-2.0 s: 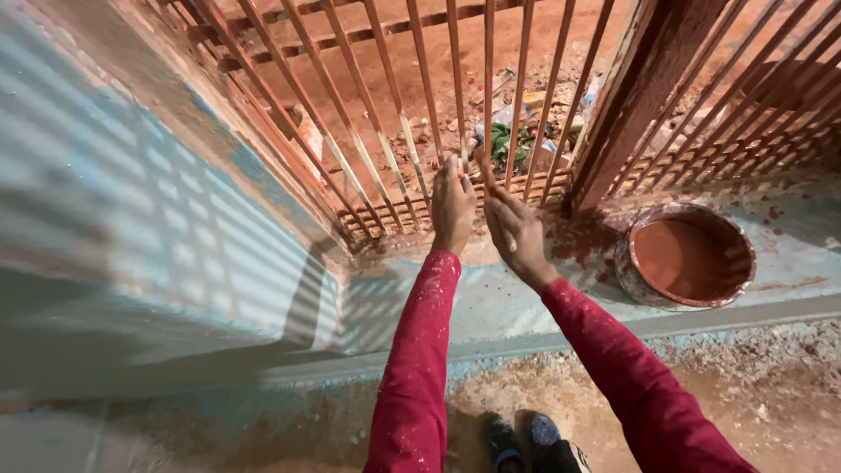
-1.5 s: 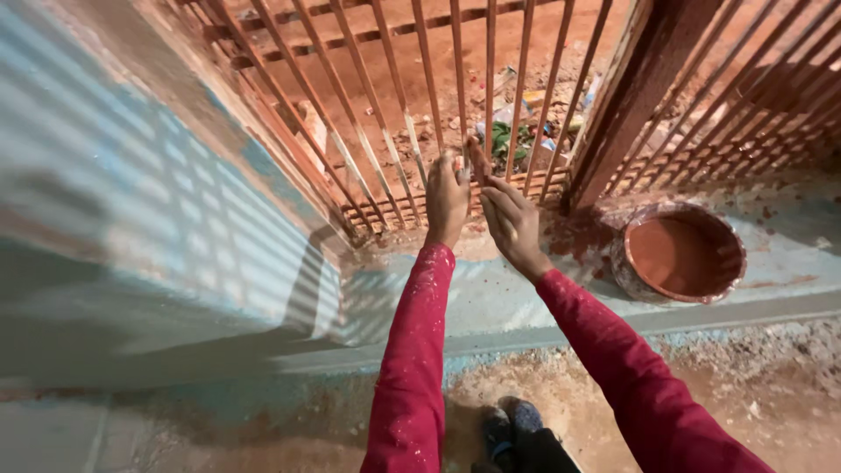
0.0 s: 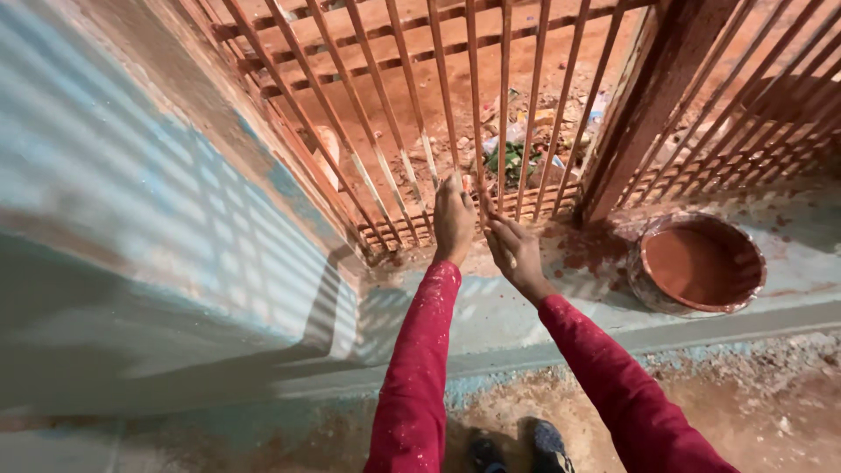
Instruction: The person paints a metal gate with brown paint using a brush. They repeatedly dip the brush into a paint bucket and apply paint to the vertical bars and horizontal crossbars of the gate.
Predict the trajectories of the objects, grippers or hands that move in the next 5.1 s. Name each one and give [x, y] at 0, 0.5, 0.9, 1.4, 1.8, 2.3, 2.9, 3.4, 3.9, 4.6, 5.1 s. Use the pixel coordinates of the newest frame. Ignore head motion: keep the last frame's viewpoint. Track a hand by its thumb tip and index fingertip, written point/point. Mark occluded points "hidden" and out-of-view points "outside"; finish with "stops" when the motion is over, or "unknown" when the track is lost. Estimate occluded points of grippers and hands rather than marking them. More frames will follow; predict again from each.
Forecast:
paint brush: [489, 210] [487, 222] [487, 220] [490, 219] [494, 217] [487, 186] [468, 192] [474, 216] [472, 214] [467, 212] [469, 224]
left hand: [466, 187]/[455, 166] [470, 194]/[460, 171] [464, 196]/[451, 175] [470, 195]/[457, 173] [471, 198]/[458, 175] [459, 191]/[450, 175] [445, 195]/[436, 175] [443, 191]/[432, 172] [448, 189]/[438, 169] [444, 192]/[436, 172] [440, 202]/[428, 182]
right hand: [487, 231]/[488, 219] [487, 238]/[488, 229] [487, 240]/[488, 228] [491, 241]/[494, 231] [497, 244]/[497, 233] [492, 220]/[493, 206] [470, 221]/[468, 206] [470, 238]/[468, 225] [472, 237]/[473, 224] [471, 235]/[468, 225] [470, 245]/[471, 235]

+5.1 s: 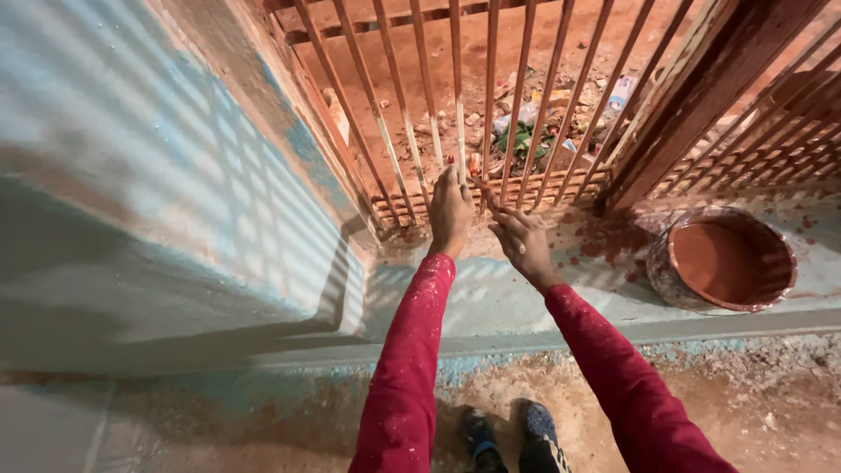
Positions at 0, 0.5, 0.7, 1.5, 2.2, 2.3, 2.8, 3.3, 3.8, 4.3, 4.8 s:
paint brush: [493, 204] [493, 205] [495, 191] [471, 166] [472, 132] [466, 133] [469, 163] [464, 160] [440, 159] [444, 162] [446, 171]
left hand: [464, 179]/[452, 156] [464, 176]/[451, 155] [465, 177]/[451, 151] [448, 150]/[435, 119] [445, 134]/[432, 105] [446, 133]/[431, 103] [443, 133]/[433, 108] [443, 143]/[426, 111] [427, 140]/[413, 115] stops
right hand: [492, 226]/[494, 215] [488, 225]/[490, 217] [492, 218]/[496, 208] [469, 191]/[470, 177] [473, 172]/[475, 158] [464, 172]/[466, 155] [465, 187]/[465, 173] [459, 193]/[462, 178] [439, 187]/[439, 173] [448, 190]/[447, 178] [446, 192]/[445, 178]

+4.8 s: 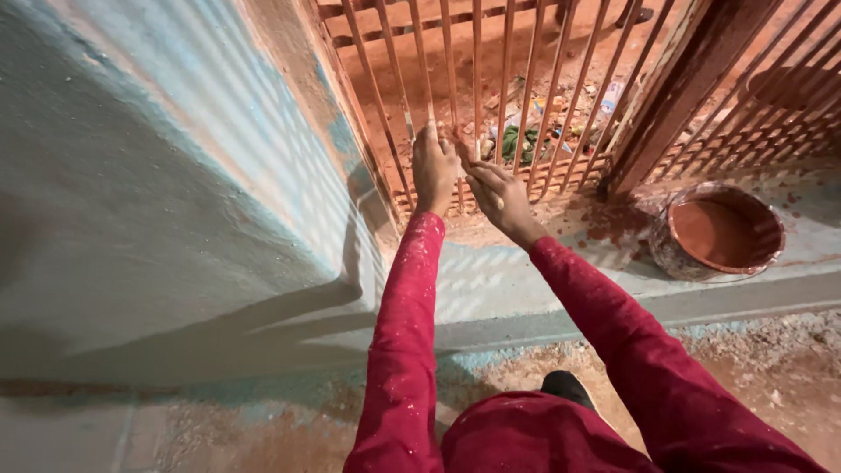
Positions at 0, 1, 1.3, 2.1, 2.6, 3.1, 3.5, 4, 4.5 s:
paint brush: [467, 158] [492, 191] [659, 217] [710, 242] [712, 254] [663, 207] [509, 163] [445, 170] [443, 180]
left hand: [445, 135]/[432, 114] [462, 161]/[451, 138] [541, 181]/[534, 160] [647, 229]/[638, 210] [640, 235]/[631, 220] [567, 226]/[555, 210] [465, 180]/[450, 166] [416, 158]/[405, 137] [415, 158]/[405, 139]
right hand: [467, 177]/[466, 164] [497, 206]/[499, 198] [663, 210]/[666, 201] [716, 245]/[714, 239] [715, 263]/[708, 253] [676, 219]/[672, 209] [519, 182]/[520, 172] [447, 185]/[447, 174] [445, 195]/[445, 186]

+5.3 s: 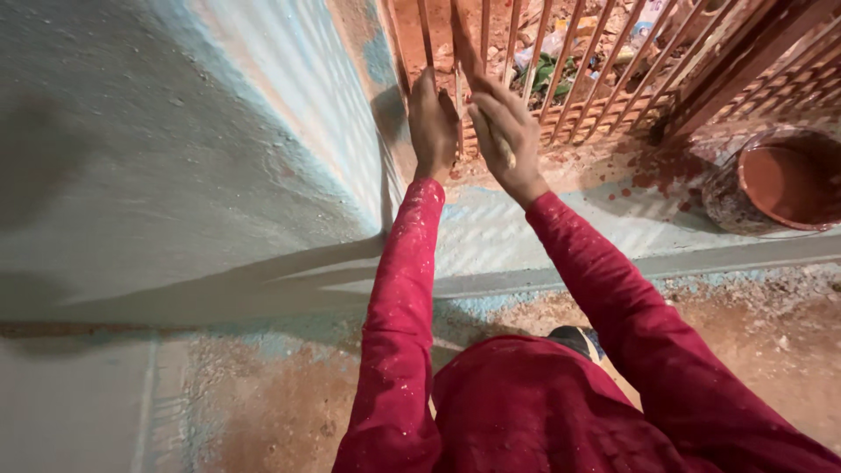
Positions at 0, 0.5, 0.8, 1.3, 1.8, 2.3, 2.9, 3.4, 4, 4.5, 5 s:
paint brush: [473, 72] [476, 92] [477, 129] [482, 116] [474, 116] [474, 151] [501, 133] [502, 137] [498, 123] [501, 117] [503, 110]
left hand: [441, 88]/[428, 60] [445, 94]/[432, 66] [446, 94]/[432, 71] [443, 102]/[432, 78] [447, 107]/[434, 86] [444, 125]/[434, 109] [461, 130]/[450, 111] [467, 137]/[456, 118] [464, 132]/[454, 110] [465, 125]/[452, 106] [469, 119]/[457, 96]
right hand: [477, 116]/[477, 101] [480, 127]/[482, 114] [476, 135]/[476, 127] [484, 122]/[485, 113] [474, 134]/[475, 123] [471, 179]/[470, 169] [503, 169]/[506, 161] [506, 174]/[508, 165] [501, 157]/[502, 147] [507, 152]/[505, 141] [510, 132]/[511, 122]

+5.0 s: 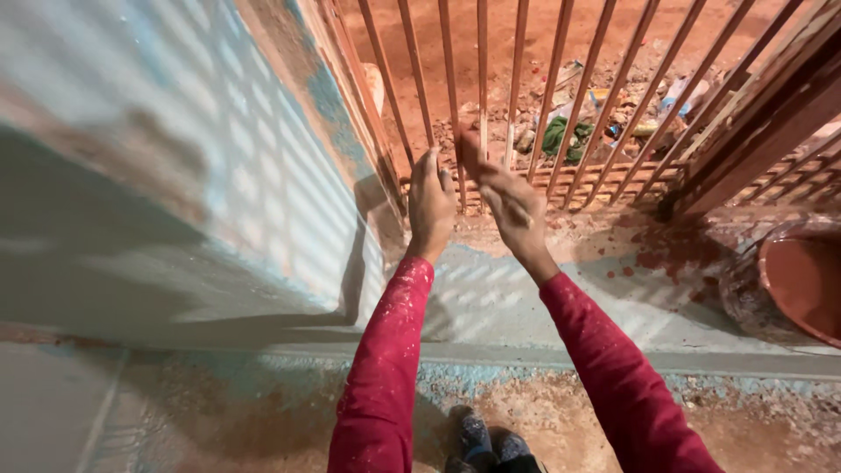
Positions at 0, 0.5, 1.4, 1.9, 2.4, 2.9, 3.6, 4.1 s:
paint brush: [477, 164] [498, 156] [494, 177] [497, 197] [527, 188] [520, 198] [512, 193] [525, 166]
left hand: [444, 170]/[433, 145] [456, 170]/[445, 143] [466, 179]/[457, 151] [466, 174]/[454, 151] [491, 170]/[479, 145] [491, 170]/[480, 145] [484, 171]/[474, 146] [493, 154]/[481, 126]
right hand: [483, 188]/[485, 178] [500, 199]/[502, 186] [495, 222]/[496, 208] [496, 228]/[497, 216] [525, 209]/[527, 197] [518, 222]/[517, 210] [513, 226]/[509, 212] [526, 214]/[511, 194]

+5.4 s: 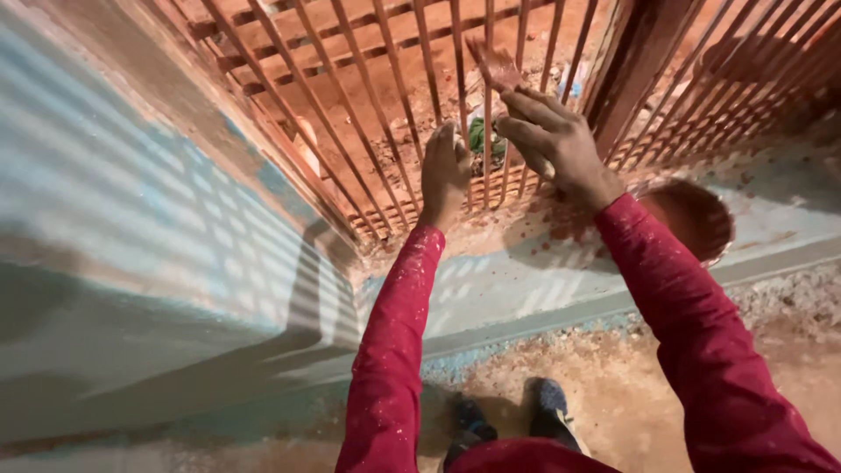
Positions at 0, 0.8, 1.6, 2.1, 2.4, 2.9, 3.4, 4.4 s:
paint brush: [505, 81] [493, 112] [545, 114] [577, 11] [544, 153] [577, 93] [550, 188] [706, 229]
left hand: [459, 148]/[450, 120] [466, 118]/[454, 91] [496, 104]/[483, 80] [511, 102]/[498, 78] [509, 111]/[496, 87] [511, 127]/[502, 99] [515, 134]/[505, 112] [602, 229]/[591, 218]
right hand: [510, 138]/[500, 125] [495, 139]/[490, 128] [552, 145]/[535, 141] [577, 71]/[574, 61] [565, 181]/[551, 178] [570, 146]/[562, 134] [554, 229]/[532, 209] [718, 235]/[717, 232]

